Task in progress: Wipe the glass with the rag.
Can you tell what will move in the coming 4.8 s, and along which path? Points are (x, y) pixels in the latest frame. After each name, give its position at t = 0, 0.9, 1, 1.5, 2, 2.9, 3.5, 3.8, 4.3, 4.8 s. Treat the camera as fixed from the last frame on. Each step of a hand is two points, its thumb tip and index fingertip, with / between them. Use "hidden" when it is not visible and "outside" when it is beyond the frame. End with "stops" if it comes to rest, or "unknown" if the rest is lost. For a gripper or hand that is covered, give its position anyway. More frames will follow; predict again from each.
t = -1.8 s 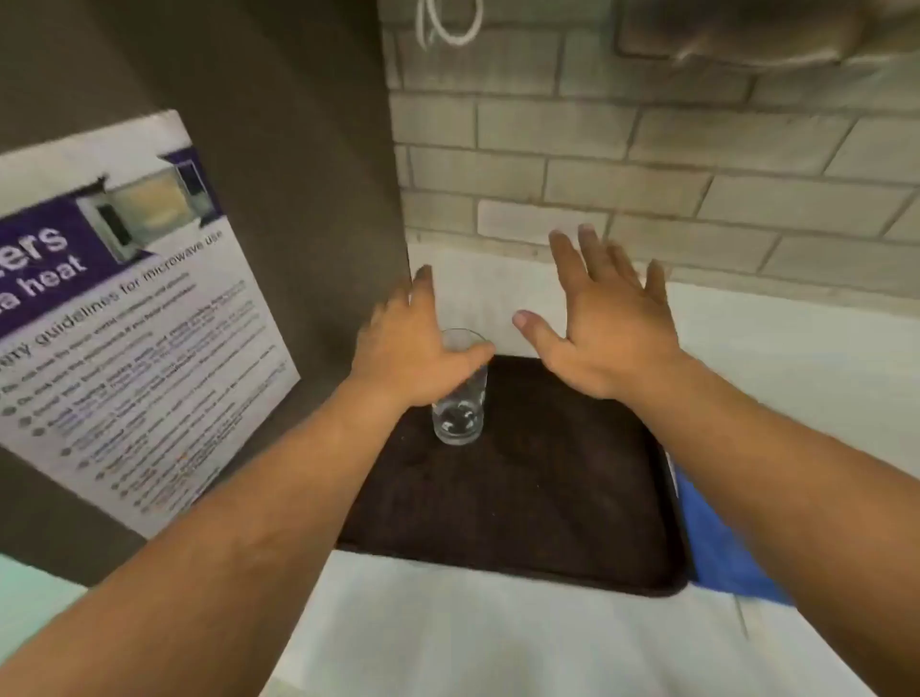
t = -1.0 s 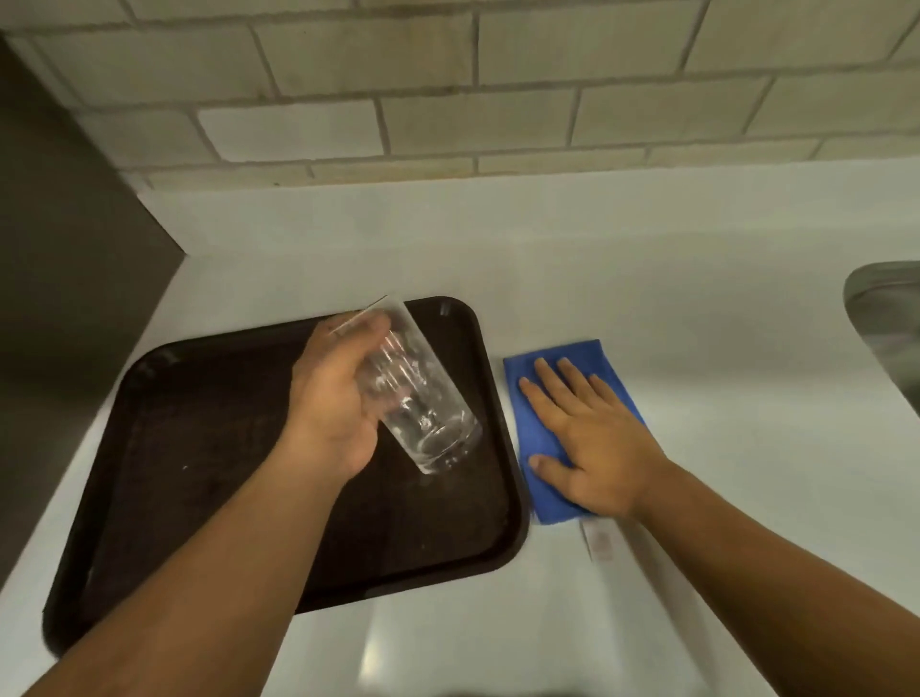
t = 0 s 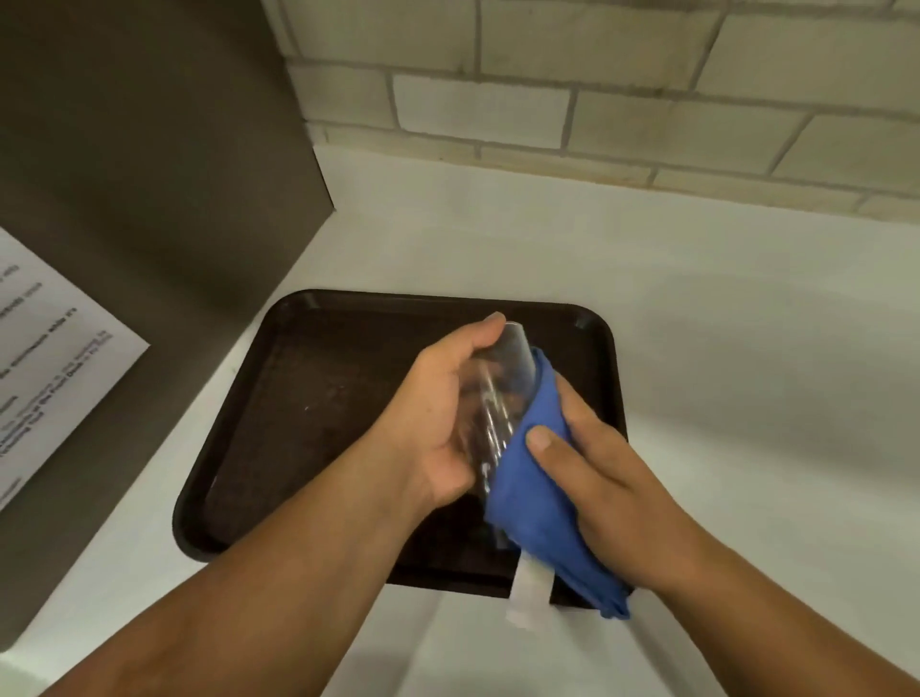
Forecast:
clear drinking glass: (499, 410) (463, 428) (459, 404) (464, 399) (438, 388) (443, 408) (440, 391) (429, 370) (456, 382) (429, 359)
blue rag: (539, 489) (503, 399) (518, 437) (514, 407) (498, 453) (489, 371) (482, 371) (490, 374) (501, 374) (482, 429)
left hand: (515, 326)/(542, 372) (445, 328)/(509, 367) (437, 314)/(506, 361) (446, 303)/(507, 350) (416, 297)/(483, 355) (437, 308)/(494, 328) (430, 297)/(485, 321) (381, 276)/(458, 317) (407, 283)/(483, 318) (385, 265)/(466, 316)
right hand: (522, 427)/(503, 377) (503, 332)/(472, 356) (507, 347)/(468, 383) (496, 336)/(472, 375) (475, 362)/(454, 407) (482, 289)/(457, 325) (465, 279)/(450, 313) (478, 281)/(455, 339) (500, 267)/(466, 313) (449, 337)/(432, 366)

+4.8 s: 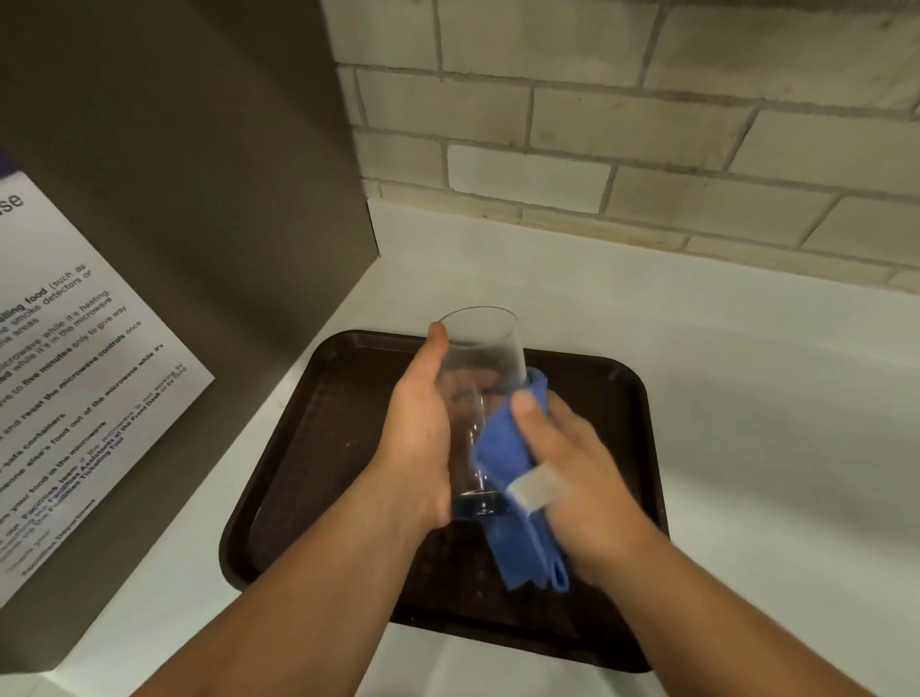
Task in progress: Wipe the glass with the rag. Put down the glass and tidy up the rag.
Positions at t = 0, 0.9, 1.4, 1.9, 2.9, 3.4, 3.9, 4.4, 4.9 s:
clear drinking glass: (482, 411) (487, 414) (501, 431) (483, 392) (494, 393) (504, 420) (514, 422) (496, 387) (441, 372)
blue rag: (517, 477) (532, 474) (531, 421) (515, 479) (522, 452) (546, 418) (539, 400) (538, 464) (533, 473)
left hand: (443, 321)/(512, 369) (451, 324)/(517, 371) (464, 325)/(517, 365) (448, 318)/(510, 365) (466, 317)/(533, 365) (468, 310)/(533, 360) (480, 325)/(535, 365) (481, 303)/(520, 344) (464, 359)/(430, 302)
right hand: (504, 393)/(482, 417) (511, 391)/(494, 424) (553, 321)/(513, 379) (492, 407)/(488, 404) (518, 374)/(503, 377) (562, 320)/(521, 373) (561, 313)/(532, 354) (546, 339)/(486, 394) (598, 363)/(512, 395)

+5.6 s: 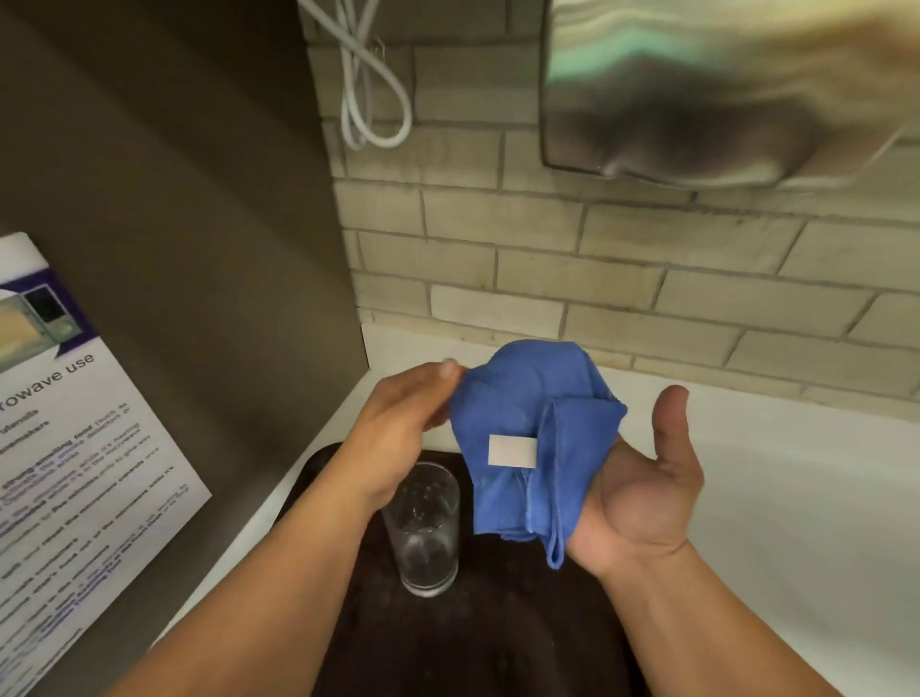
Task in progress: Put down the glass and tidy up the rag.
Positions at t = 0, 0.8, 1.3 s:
blue rag: (535, 438) (713, 502) (762, 657)
left hand: (455, 366)/(488, 389) (675, 444)/(684, 418) (736, 673)/(719, 654)
right hand: (650, 378)/(526, 370) (757, 443)/(772, 438) (814, 658)/(804, 656)

